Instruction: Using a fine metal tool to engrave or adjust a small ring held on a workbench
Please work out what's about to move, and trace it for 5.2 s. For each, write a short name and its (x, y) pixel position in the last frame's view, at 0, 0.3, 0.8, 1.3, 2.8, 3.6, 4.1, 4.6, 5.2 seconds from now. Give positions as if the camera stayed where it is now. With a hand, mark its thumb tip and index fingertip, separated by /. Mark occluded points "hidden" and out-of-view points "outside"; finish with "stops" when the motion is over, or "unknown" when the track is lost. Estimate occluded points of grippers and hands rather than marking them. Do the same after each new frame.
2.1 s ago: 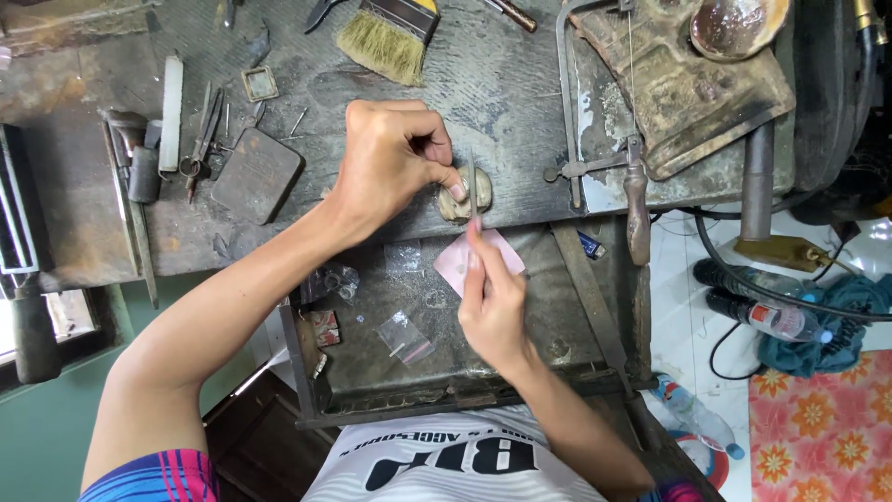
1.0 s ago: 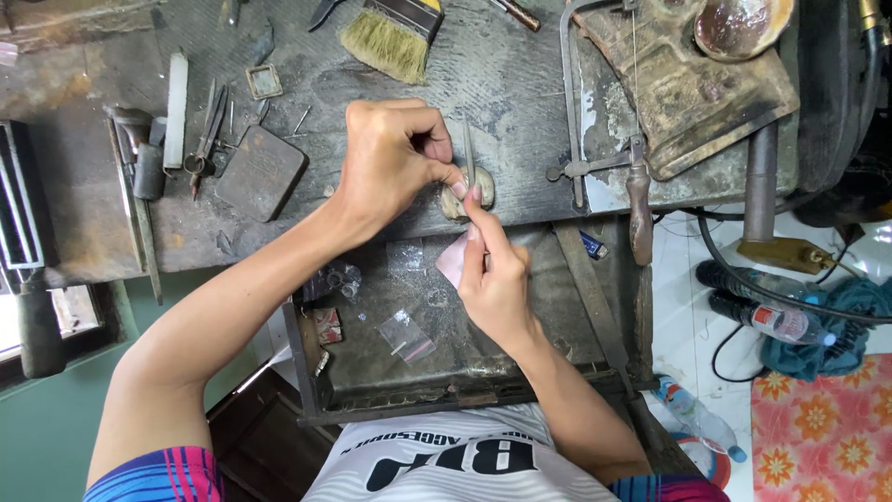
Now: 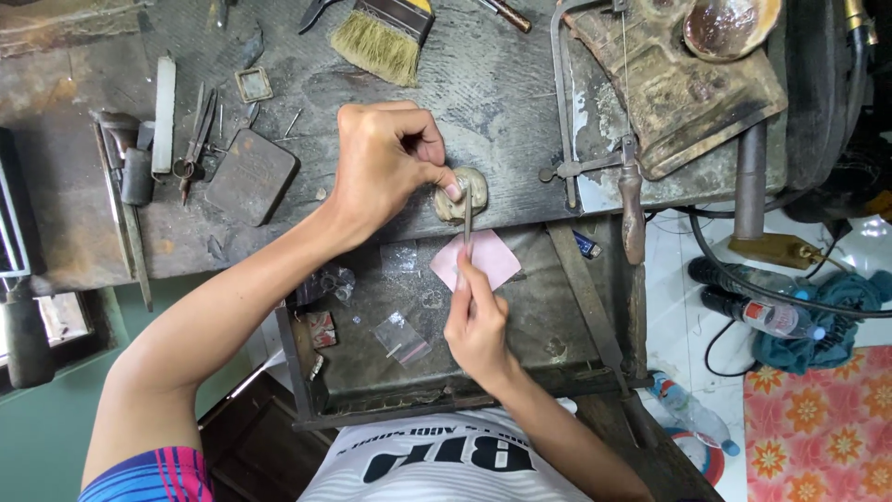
thin metal needle file: (468, 218) (469, 210) (536, 180) (493, 192) (460, 146) (468, 204) (467, 187) (464, 167) (467, 172)
left hand: (470, 192)/(436, 163) (468, 187)/(435, 160) (459, 194)/(455, 178) (440, 177)/(440, 167) (464, 198)/(439, 168) (465, 194)/(438, 163) (471, 197)/(440, 165) stops
right hand: (461, 283)/(455, 257) (460, 273)/(455, 248) (517, 248)/(529, 208) (495, 249)/(496, 217) (475, 223)/(464, 188) (465, 267)/(458, 237) (468, 255)/(461, 227) (470, 236)/(457, 212) (474, 245)/(464, 214)

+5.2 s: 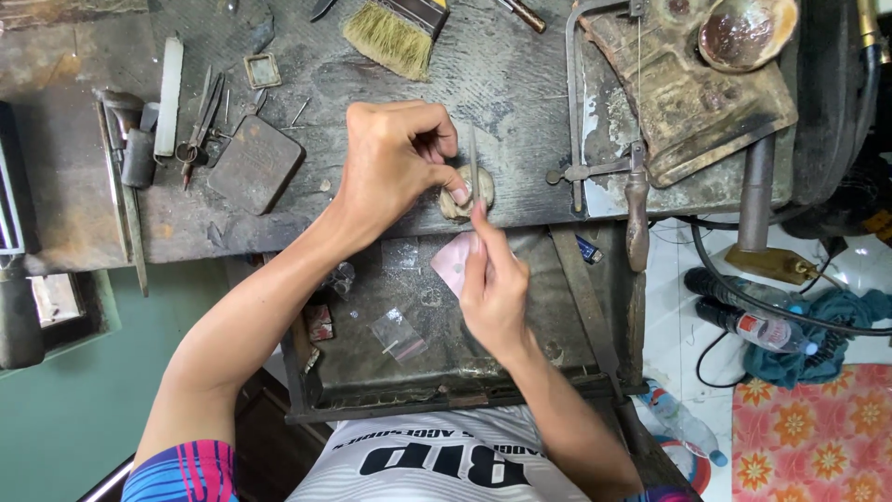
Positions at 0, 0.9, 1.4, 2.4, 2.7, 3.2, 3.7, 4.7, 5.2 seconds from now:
thin metal needle file: (474, 170) (473, 174) (475, 200) (504, 166) (506, 187) (500, 210) (497, 216) (472, 204) (469, 158)
left hand: (481, 197)/(448, 159) (483, 199)/(447, 158) (480, 183)/(437, 155) (471, 189)/(462, 168) (472, 201)/(467, 175) (459, 189)/(463, 168) (463, 195)/(455, 181) (466, 189)/(454, 168) (467, 186)/(456, 166)
right hand: (478, 245)/(469, 213) (481, 248)/(467, 222) (474, 266)/(473, 235) (506, 243)/(512, 202) (512, 253)/(513, 218) (507, 269)/(507, 235) (502, 268)/(504, 232) (465, 268)/(456, 247) (467, 230)/(456, 206)

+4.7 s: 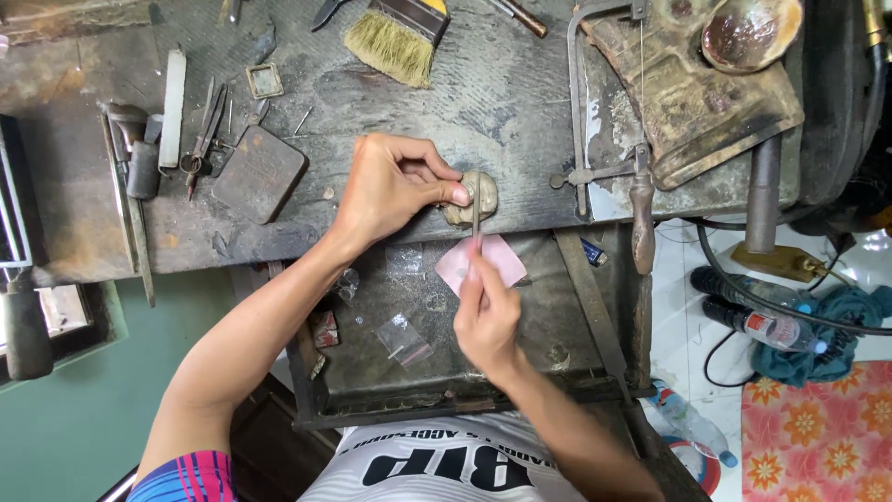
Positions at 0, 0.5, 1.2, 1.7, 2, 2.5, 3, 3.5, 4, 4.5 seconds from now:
thin metal needle file: (477, 211) (474, 166) (475, 221) (478, 212) (478, 207) (477, 216) (475, 190) (471, 159) (475, 181) (477, 222)
right hand: (470, 275)/(461, 253) (473, 237)/(461, 214) (472, 282)/(464, 260) (472, 277)/(462, 257) (474, 276)/(464, 255) (476, 281)/(468, 258) (474, 259)/(468, 233) (476, 230)/(460, 207) (478, 252)/(465, 230) (472, 285)/(461, 265)

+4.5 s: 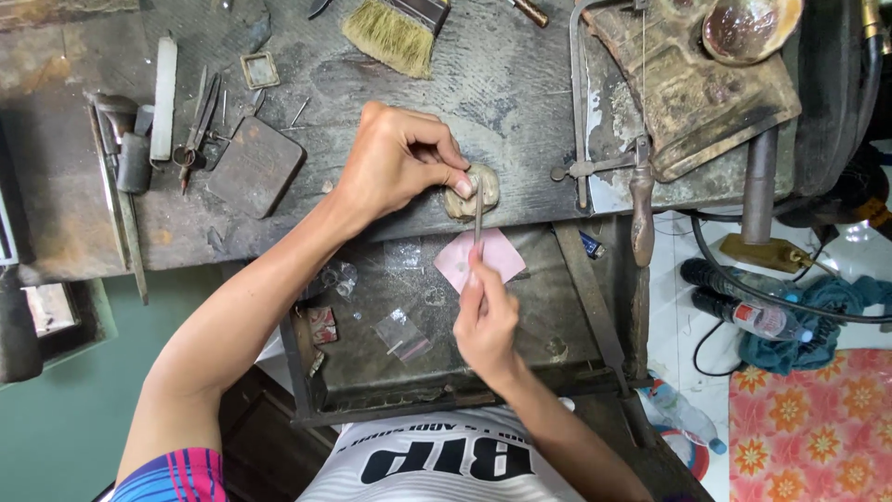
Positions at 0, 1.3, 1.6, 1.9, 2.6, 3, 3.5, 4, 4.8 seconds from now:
thin metal needle file: (478, 215) (478, 220) (480, 197) (474, 151) (478, 195) (478, 201) (477, 163) (473, 151) (477, 158)
left hand: (476, 188)/(465, 167) (481, 193)/(468, 171) (478, 191)/(465, 168) (481, 190)/(465, 168) (484, 191)/(466, 169) (485, 190)/(467, 170) (485, 189)/(467, 173) (486, 186)/(465, 171) (467, 160)/(433, 174)
right hand: (474, 278)/(462, 258) (476, 280)/(465, 260) (478, 263)/(466, 237) (481, 226)/(469, 201) (475, 258)/(467, 234) (471, 268)/(459, 246) (476, 232)/(462, 213) (478, 225)/(462, 203) (480, 231)/(471, 207)

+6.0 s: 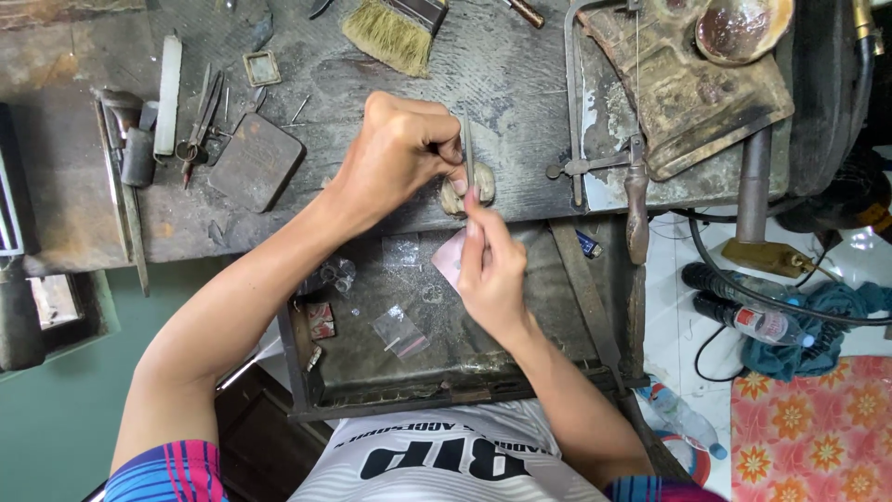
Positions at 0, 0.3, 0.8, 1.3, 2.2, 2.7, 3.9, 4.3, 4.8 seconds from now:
thin metal needle file: (468, 156) (475, 207) (470, 172) (467, 154) (468, 151) (476, 187) (472, 162) (473, 159) (473, 202)
left hand: (463, 153)/(447, 171) (475, 166)/(453, 168) (476, 170)/(457, 174) (456, 157)/(437, 166) (460, 154)/(432, 168) (463, 156)/(431, 166) (476, 163)/(441, 169) (476, 162)/(438, 170) (482, 167)/(442, 167)
right hand: (468, 227)/(460, 203) (477, 274)/(462, 255) (477, 242)/(459, 220) (474, 225)/(463, 200) (474, 230)/(464, 203) (478, 255)/(469, 227) (470, 233)/(466, 202) (472, 226)/(465, 201) (465, 264)/(454, 247)

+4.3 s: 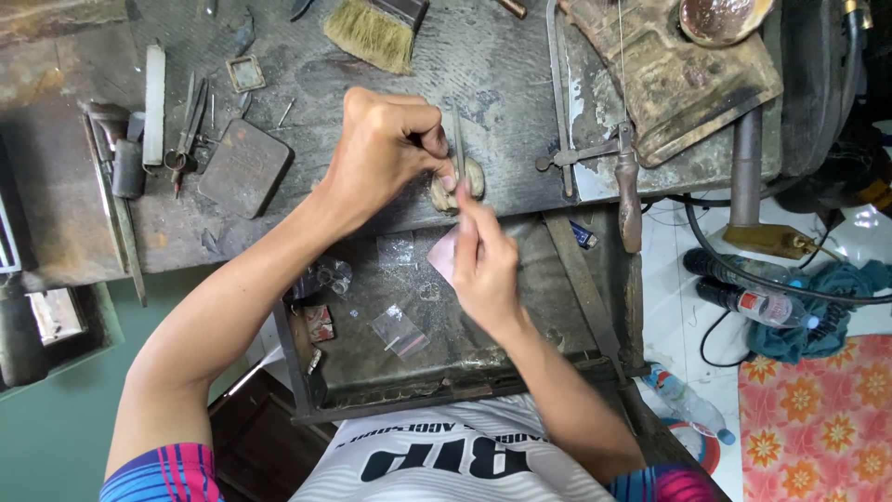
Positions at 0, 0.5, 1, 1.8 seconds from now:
thin metal needle file: (460, 153) (463, 197) (462, 211) (458, 209)
left hand: (462, 156)/(423, 166) (468, 161)/(428, 163) (457, 177)/(431, 153) (464, 174)/(423, 165)
right hand: (462, 221)/(454, 196) (457, 260)/(446, 243) (459, 273)/(449, 252) (444, 272)/(444, 248)

